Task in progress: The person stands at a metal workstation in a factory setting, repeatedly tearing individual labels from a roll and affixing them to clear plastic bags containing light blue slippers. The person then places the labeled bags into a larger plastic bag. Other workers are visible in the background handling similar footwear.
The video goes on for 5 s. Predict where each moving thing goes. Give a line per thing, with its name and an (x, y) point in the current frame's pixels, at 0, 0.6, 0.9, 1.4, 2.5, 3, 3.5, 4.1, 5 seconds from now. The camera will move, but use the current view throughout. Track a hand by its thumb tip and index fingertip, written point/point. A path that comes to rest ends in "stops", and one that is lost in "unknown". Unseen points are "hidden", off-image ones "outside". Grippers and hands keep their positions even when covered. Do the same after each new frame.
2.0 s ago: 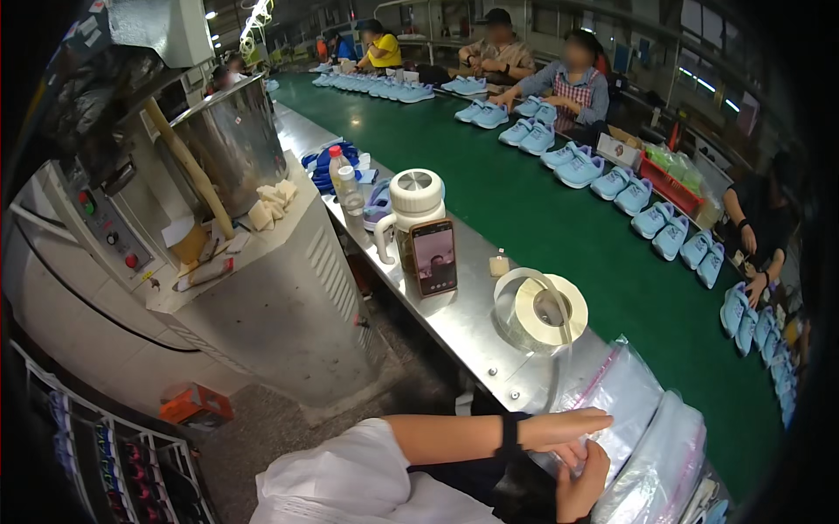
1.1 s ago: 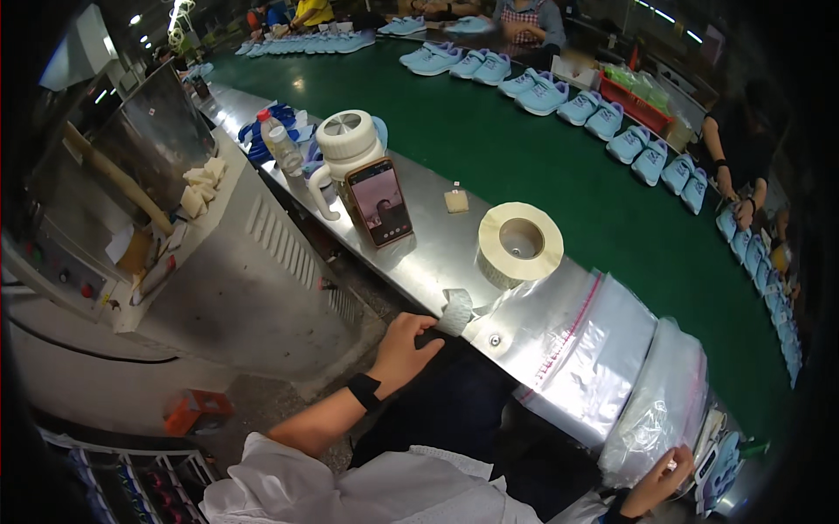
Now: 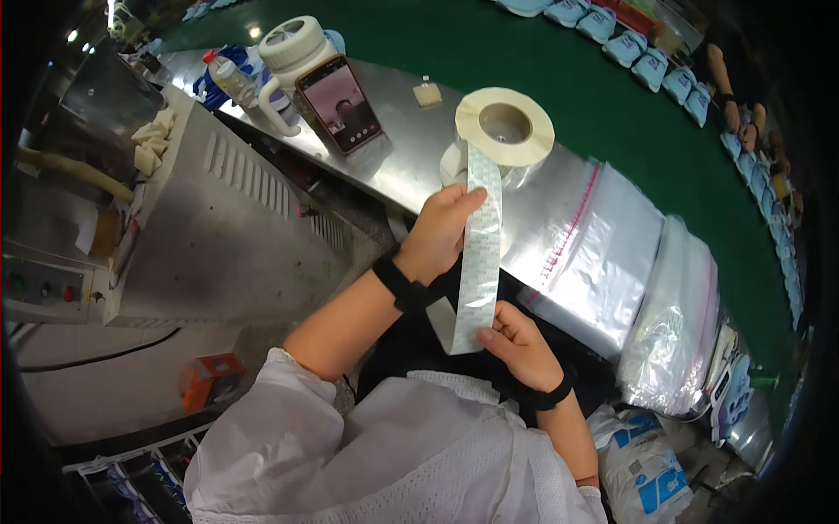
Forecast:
label backing strip trailing from roll: (481, 249) (547, 260) (536, 261) (508, 246) (517, 220) (497, 236) (493, 228) (500, 202) (483, 205)
small white label: hidden hidden hidden hidden (499, 326) (479, 277) (489, 299) (498, 328) (570, 254)
left hand: (480, 193)/(492, 198) (512, 342)/(530, 275) (515, 333)/(521, 278) (503, 267)/(506, 240) (502, 304)/(506, 303) (461, 269)/(490, 278) (480, 291)/(496, 273) (483, 321)/(502, 287) (561, 241)/(580, 241)
right hand: (478, 332)/(472, 324) (532, 298)/(523, 309) (543, 303)/(525, 312) (516, 327)/(515, 333) (515, 320)/(520, 325) (532, 329)/(535, 326) (526, 308)/(521, 313) (509, 287)/(507, 297) (578, 278)/(591, 283)

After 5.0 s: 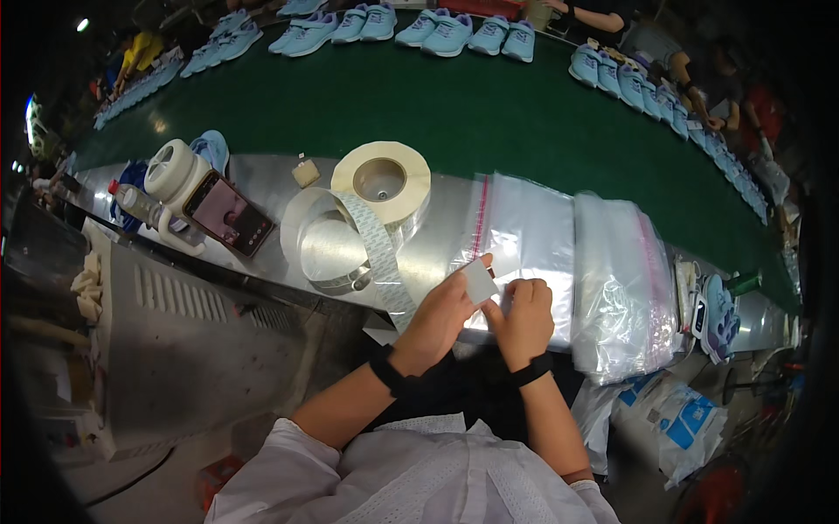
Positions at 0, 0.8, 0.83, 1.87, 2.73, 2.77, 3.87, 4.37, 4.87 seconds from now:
label backing strip trailing from roll: (380, 255) (380, 255) (380, 255) (380, 255) (380, 255) (380, 255) (380, 255) (380, 255) (388, 291)
clear plastic bag: (524, 249) (520, 253) (518, 250) (616, 292) (618, 293) (618, 293) (618, 293) hidden hidden
clear plastic bag: hidden hidden hidden (525, 261) (514, 256) (518, 254) (518, 252) (558, 252) (625, 292)
small white label: (477, 280) (563, 249) (553, 250) (444, 294) (485, 261) (487, 261) (559, 271) hidden hidden
left hand: (460, 275)/(485, 261) (544, 239)/(561, 266) (535, 240)/(555, 263) (431, 287)/(459, 288) (469, 266)/(491, 270) (470, 265)/(493, 270) (556, 261)/(565, 282) (323, 329)/(329, 319) (373, 314)/(387, 315)
right hand: (500, 294)/(514, 293) (554, 309)/(555, 282) (547, 318)/(549, 281) (666, 346)/(662, 353) (507, 304)/(528, 302) (511, 303)/(530, 302) (530, 334)/(545, 293) (576, 272)/(573, 284) (637, 353)/(636, 356)

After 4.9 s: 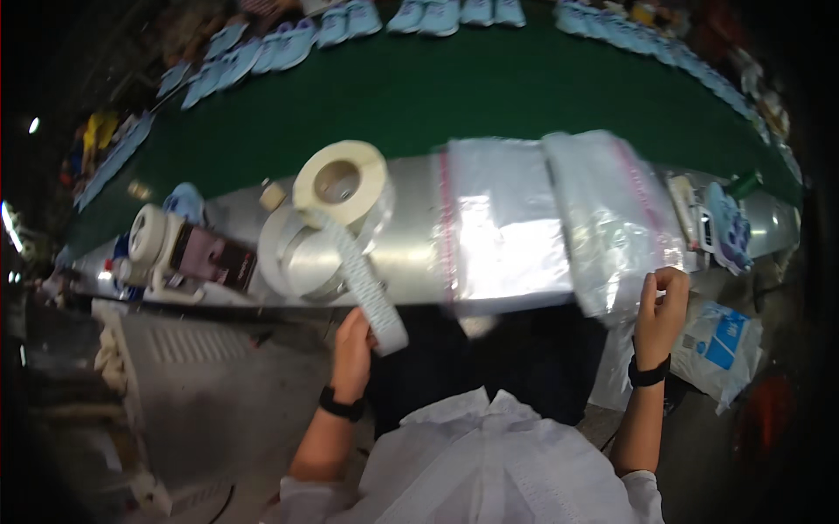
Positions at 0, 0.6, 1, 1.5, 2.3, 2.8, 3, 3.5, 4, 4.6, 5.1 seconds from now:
label backing strip trailing from roll: (367, 288) (374, 263) (364, 246) (376, 273) (347, 276) (384, 252) (371, 277) stops
clear plastic bag: (502, 223) (502, 223) (502, 223) (502, 223) (502, 223) (502, 223) (502, 223) (503, 215) (509, 221) (501, 217) (623, 217)
small white label: hidden hidden hidden (386, 319) (418, 351) (386, 313) (451, 302) (472, 258) (450, 260) (419, 264) (452, 260)
small white label: hidden hidden hidden hidden (408, 329) (387, 271) (445, 238) hidden hidden (528, 242) hidden
left hand: (367, 313)/(382, 310) (404, 314)/(382, 293) (418, 307)/(416, 298) (367, 315)/(390, 294) (407, 355)/(399, 313) (366, 311)/(373, 275) (419, 287)/(422, 241) (449, 257)/(454, 234) (481, 213)/(506, 230) (400, 255)/(457, 257) (429, 247)/(447, 231)
right hand: (646, 283)/(646, 286) (435, 309)/(438, 311) (420, 310)/(426, 307) (449, 329)/(451, 324) (410, 312)/(414, 314) (460, 285)/(460, 291) (493, 271)/(500, 274) (513, 253)/(519, 257) (569, 232)/(568, 236) (513, 272)/(512, 265) (676, 292)/(679, 287)

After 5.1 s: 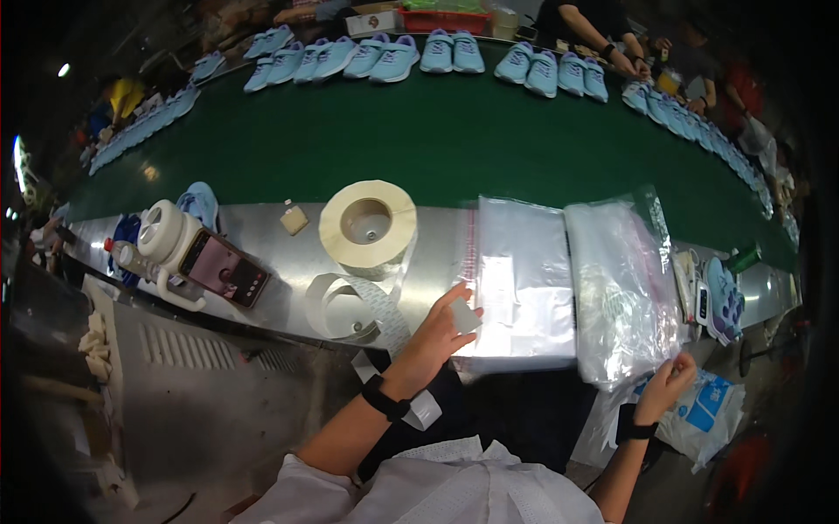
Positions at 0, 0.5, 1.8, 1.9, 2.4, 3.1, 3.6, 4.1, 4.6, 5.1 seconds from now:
label backing strip trailing from roll: (385, 317) (385, 317) (385, 317) (388, 340) (405, 335) (382, 326) (356, 349) (409, 338) (416, 324) (429, 316)
clear plastic bag: (624, 288) (609, 296) hidden hidden hidden hidden hidden hidden hidden hidden
clear plastic bag: (519, 280) (511, 276) (590, 266) (616, 295) stops
small white label: (463, 316) (470, 280) hidden hidden hidden hidden hidden hidden hidden hidden
small white label: hidden hidden hidden hidden hidden hidden (438, 391) (402, 397) (402, 390) (445, 431)
left hand: (445, 302)/(460, 286) (454, 281)/(470, 281) (358, 371)/(356, 351) (378, 366)/(374, 348) (405, 334)/(421, 333) (461, 382)/(451, 364) (432, 365)/(430, 366) (381, 375)/(415, 359) (380, 366)/(424, 358) (430, 419)/(435, 383)
right hand: (665, 360)/(668, 357) (521, 310)/(526, 316) (651, 294)/(640, 305) (664, 328)/(658, 340) (451, 398)/(449, 369) (460, 375)/(467, 374) (441, 384)/(448, 380) (474, 369)/(474, 364) (449, 384)/(443, 374) (445, 367)/(447, 366)

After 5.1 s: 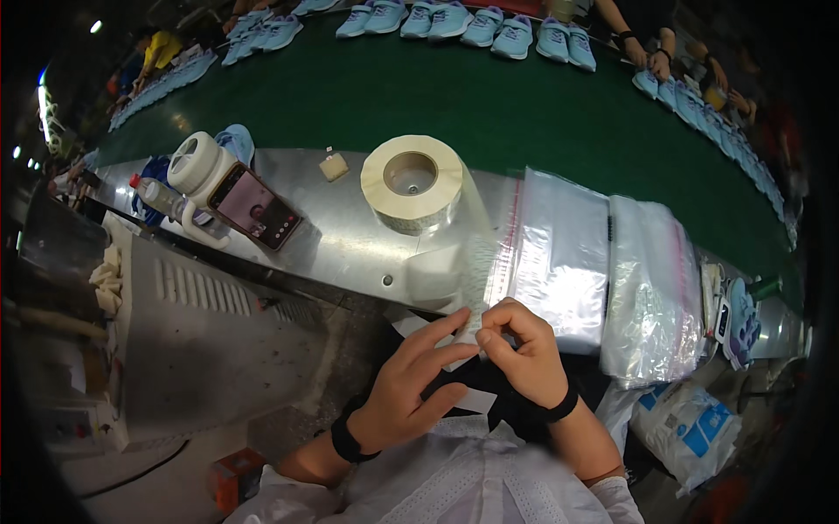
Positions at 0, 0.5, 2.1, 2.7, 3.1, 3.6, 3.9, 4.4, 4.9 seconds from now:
label backing strip trailing from roll: (475, 275) (527, 263) (432, 277) stops
clear plastic bag: (560, 257) (560, 257) (565, 243) (559, 241) (552, 257) (553, 251) (553, 255) (652, 291) (653, 290)
small white label: (476, 400) (444, 388) (530, 293) (517, 280) (546, 274) (558, 263) (471, 283) (499, 293) (511, 286)
left hand: (463, 384)/(473, 346) (424, 365)/(448, 331) (507, 287)/(530, 277) (500, 274)/(522, 264) (532, 259)/(540, 272) (548, 251)/(571, 273) (468, 265)/(512, 281) (487, 270)/(503, 264) (528, 220)/(517, 201)
right hand: (482, 333)/(484, 331) (466, 340)/(470, 338) (541, 310)/(561, 305) (546, 296)/(556, 299) (602, 298)/(599, 303) (554, 341)/(565, 315) (536, 328)/(537, 315) (686, 358)/(686, 361) (561, 332)/(566, 314)

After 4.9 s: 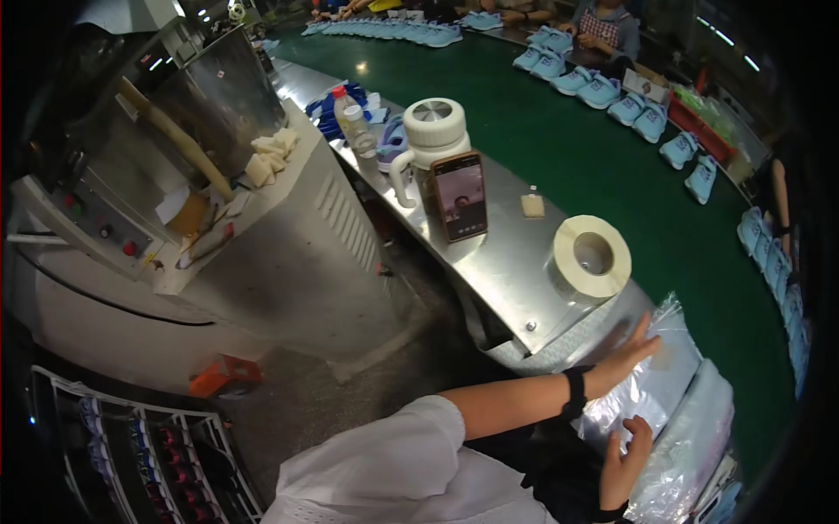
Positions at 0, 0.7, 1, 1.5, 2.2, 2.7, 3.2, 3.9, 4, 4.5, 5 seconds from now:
label backing strip trailing from roll: (564, 348) (564, 348) (564, 348) (564, 348) (564, 348) (528, 333) (537, 354) (566, 388) (570, 386) (583, 371) (566, 363)
clear plastic bag: (642, 380) (652, 371) (651, 374) (655, 377) (654, 373) (680, 449) (687, 444) stops
left hand: (653, 339)/(646, 319) (610, 370)/(621, 367) (625, 382)/(629, 383) (647, 399)/(638, 407) (595, 387)/(595, 388) (475, 348)/(488, 331) (481, 370)/(482, 362) (581, 331)/(586, 336) (580, 324)/(584, 329) (574, 444)/(583, 425) (566, 429)/(571, 421)
right hand: (618, 438)/(629, 426) (625, 402)/(626, 408) (644, 412)/(637, 419) (660, 428)/(657, 429) (640, 415)/(635, 418) (658, 523)/outside (645, 479)/(647, 474) (557, 452)/(546, 448) (565, 446)/(556, 444) (572, 440)/(572, 439) (564, 437)/(566, 443)

